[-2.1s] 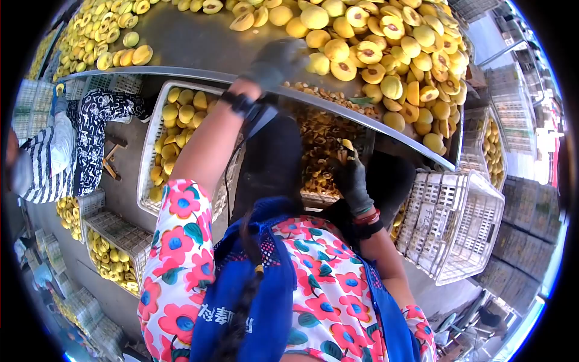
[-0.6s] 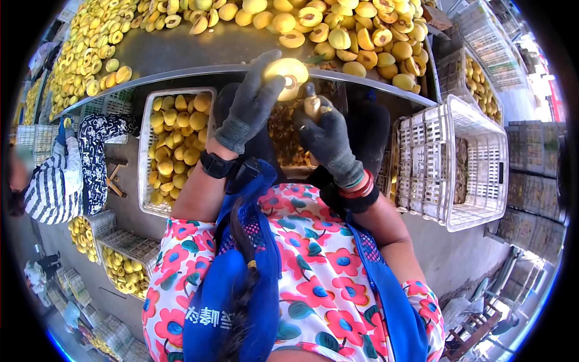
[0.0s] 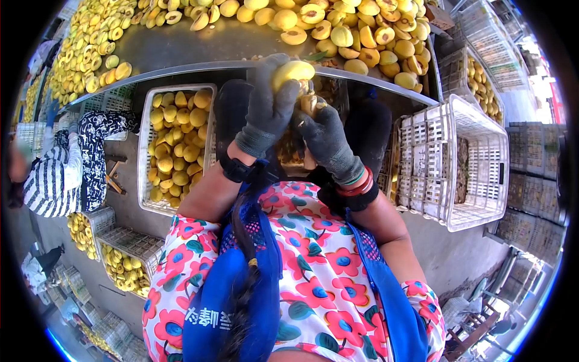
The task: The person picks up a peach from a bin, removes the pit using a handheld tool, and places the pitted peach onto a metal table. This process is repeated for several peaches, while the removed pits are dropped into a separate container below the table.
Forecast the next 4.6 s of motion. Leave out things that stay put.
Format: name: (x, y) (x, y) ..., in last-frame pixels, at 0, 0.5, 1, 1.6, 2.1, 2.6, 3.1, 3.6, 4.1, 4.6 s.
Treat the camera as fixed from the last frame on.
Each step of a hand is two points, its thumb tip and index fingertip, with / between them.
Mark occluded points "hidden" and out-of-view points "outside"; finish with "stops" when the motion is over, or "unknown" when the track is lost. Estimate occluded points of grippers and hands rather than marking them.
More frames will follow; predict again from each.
wooden-handled pitting tool: (308, 102) (305, 106) (300, 118) (289, 131) (281, 125) (298, 121) (296, 118) (293, 111) (302, 117) (310, 112)
yellow peach half: (293, 75) (292, 80) (290, 88) (289, 105) (292, 94) hidden hidden hidden hidden hidden
left hand: (294, 83)/(284, 61) (296, 89)/(287, 64) (293, 89)/(286, 71) (288, 105)/(298, 88) (280, 87)/(287, 81) (183, 100)/(174, 93) (207, 126)/(202, 112) (198, 106)/(195, 100) (294, 33)/(279, 35) (304, 43)/(298, 40)
right hand: (295, 116)/(291, 110) (292, 119)/(290, 112) (286, 132)/(284, 130) (291, 142)/(292, 144) (279, 143)/(279, 144) (288, 131)/(291, 137) (287, 129)/(290, 134) (284, 118)/(289, 110) (295, 129)/(297, 127) (301, 118)/(303, 121)

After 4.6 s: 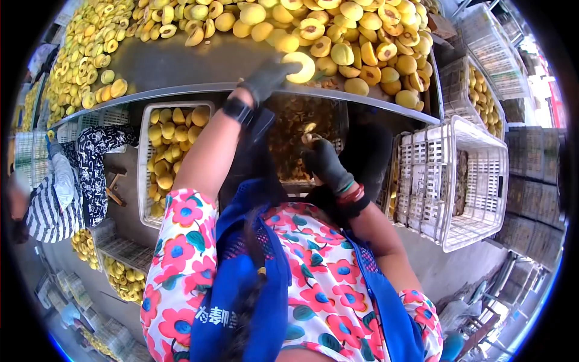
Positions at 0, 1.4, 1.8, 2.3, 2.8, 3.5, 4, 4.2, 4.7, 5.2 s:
wooden-handled pitting tool: (310, 139) (301, 145) (301, 142) (295, 160) (286, 156) (285, 152) (298, 154) (296, 152) (305, 146) (320, 132)
yellow peach half: (299, 67) (285, 128) (289, 122) (292, 132) (212, 116) hidden hidden hidden hidden hidden
yellow peach half: (287, 43) (287, 43) (287, 43) (287, 43) (287, 43) (287, 43) (287, 43) (287, 43) (288, 44) (293, 54)
left hand: (305, 66)/(298, 60) (281, 123)/(274, 108) (289, 128)/(280, 105) (289, 136)/(293, 112) (215, 118)/(199, 108) (209, 153)/(203, 147) (205, 164)/(198, 154) (203, 157)/(197, 150) (291, 52)/(280, 33) (299, 57)/(304, 45)
right hand: (302, 145)/(303, 148) (288, 154)/(295, 143) (289, 153)/(285, 143) (290, 170)/(290, 178) (277, 168)/(277, 168) (278, 160)/(279, 163) (291, 166)/(291, 163) (286, 163)/(290, 156) (299, 155)/(306, 143) (313, 143)/(318, 128)

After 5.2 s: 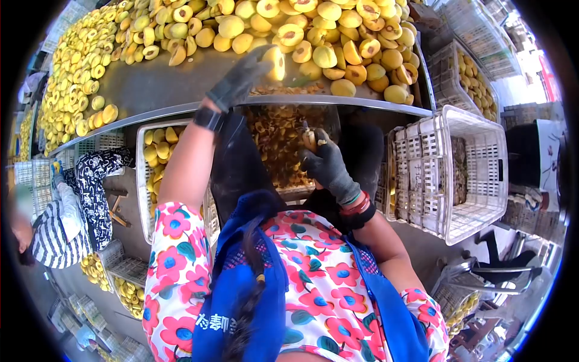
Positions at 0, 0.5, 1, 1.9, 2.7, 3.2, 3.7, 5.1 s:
wooden-handled pitting tool: (309, 139) (311, 140) (303, 152) (303, 149) (294, 150) (293, 159) (334, 157) (315, 168)
yellow peach half: (275, 63) (284, 111) (288, 129) (270, 129) (280, 127) (283, 134) (314, 127) (307, 132)
left hand: (279, 67)/(284, 54) (272, 131)/(284, 107) (290, 133)/(296, 115) (270, 110)/(298, 117) (261, 128)/(287, 113) (282, 129)/(297, 126) (336, 122)/(352, 136) (302, 130)/(323, 128)
right hand: (303, 152)/(307, 135) (300, 154)/(308, 137) (295, 165)/(298, 147) (290, 170)/(299, 152) (282, 161)/(290, 144) (281, 176)/(277, 160) (322, 175)/(315, 167) (304, 190)/(297, 179)

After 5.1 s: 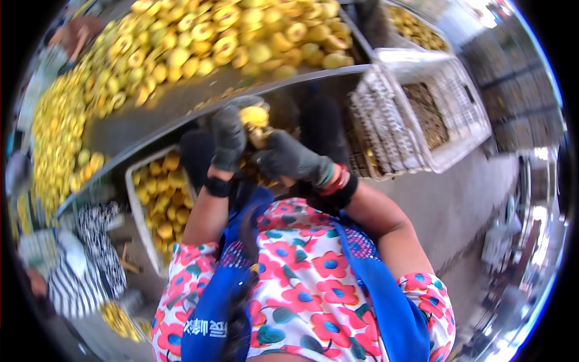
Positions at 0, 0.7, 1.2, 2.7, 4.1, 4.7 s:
wooden-handled pitting tool: (259, 137) (235, 156) (232, 162) (240, 153) (238, 120) (243, 126)
yellow peach half: (253, 117) (233, 136) (235, 139) hidden hidden hidden
yellow peach half: (190, 67) (190, 67) (190, 67) (190, 67) (202, 100) (220, 109)
left hand: (232, 107)/(256, 103) (222, 123)/(239, 123) (228, 125)/(240, 123) (184, 191)/(176, 189) (197, 106)/(193, 85) (220, 115)/(209, 100)
right hand: (255, 159)/(247, 152) (236, 177)/(231, 174) (236, 183)/(232, 182) (242, 168)/(242, 166) (235, 137)/(234, 129) (240, 151)/(234, 143)

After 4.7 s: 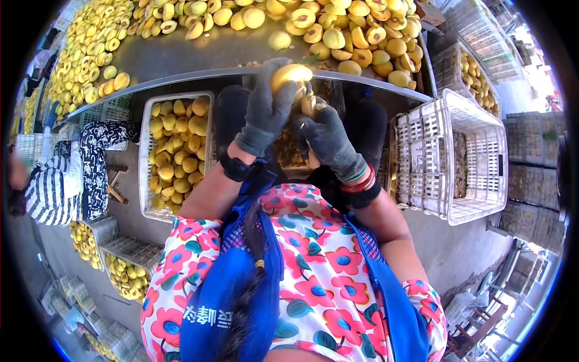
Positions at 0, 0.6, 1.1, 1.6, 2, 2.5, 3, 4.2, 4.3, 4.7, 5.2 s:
wooden-handled pitting tool: (308, 104) (305, 105) (300, 104) (296, 104) (294, 105) (288, 106) (287, 119) (289, 123) (290, 124) (296, 122) (304, 117)
yellow peach half: (292, 77) (292, 79) (289, 80) (283, 82) (278, 81) (273, 81) (276, 92) hidden hidden hidden hidden
left hand: (294, 83)/(286, 62) (293, 88)/(284, 67) (288, 87)/(281, 70) (283, 87)/(274, 69) (276, 90)/(270, 69) (273, 87)/(268, 68) (274, 97)/(279, 77) (175, 133)/(168, 134) (181, 134)/(168, 134) (193, 136)/(176, 133) (280, 37)/(271, 22)
right hand: (295, 127)/(291, 116) (292, 120)/(294, 109) (287, 118)/(298, 103) (283, 123)/(289, 105) (280, 116)/(291, 104) (277, 116)/(281, 103) (278, 141)/(275, 134) (283, 136)/(285, 137) (284, 135)/(285, 136) (289, 136)/(290, 136) (296, 131)/(296, 127)

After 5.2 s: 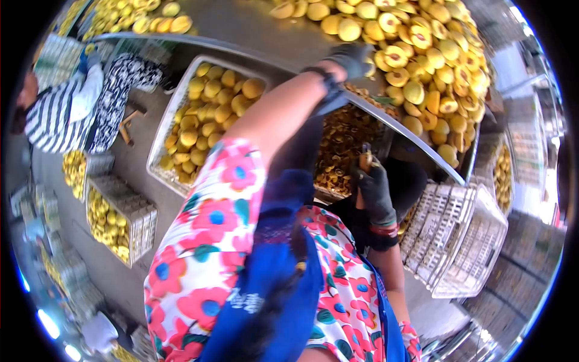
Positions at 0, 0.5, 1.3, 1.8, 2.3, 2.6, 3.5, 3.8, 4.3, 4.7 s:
wooden-handled pitting tool: (365, 161) (379, 161) (385, 155) (380, 160) (376, 168) (380, 172) (367, 171) (363, 167) (367, 161) (385, 162)
greenish-yellow peach half: (368, 67) (375, 63) (378, 119) (378, 127) (377, 134) (377, 138) hidden hidden hidden hidden
yellow peach half: (395, 56) (395, 56) (395, 56) (395, 56) (395, 56) (395, 56) (395, 56) (395, 56) (395, 56) (400, 78)
left hand: (372, 68)/(369, 47) (387, 68)/(377, 48) (390, 138)/(391, 112) (389, 149)/(391, 122) (383, 147)/(389, 127) (384, 148)/(395, 133) (233, 112)/(225, 106) (241, 128)/(235, 114) (250, 90)/(243, 80) (398, 79)/(411, 68)
right hand: (354, 170)/(354, 167) (367, 167)/(369, 164) (369, 160)/(383, 153) (364, 169)/(368, 155) (361, 178)/(357, 175) (364, 183)/(363, 184) (359, 175)/(358, 181) (354, 172)/(352, 179) (356, 169)/(356, 174) (373, 170)/(374, 168)

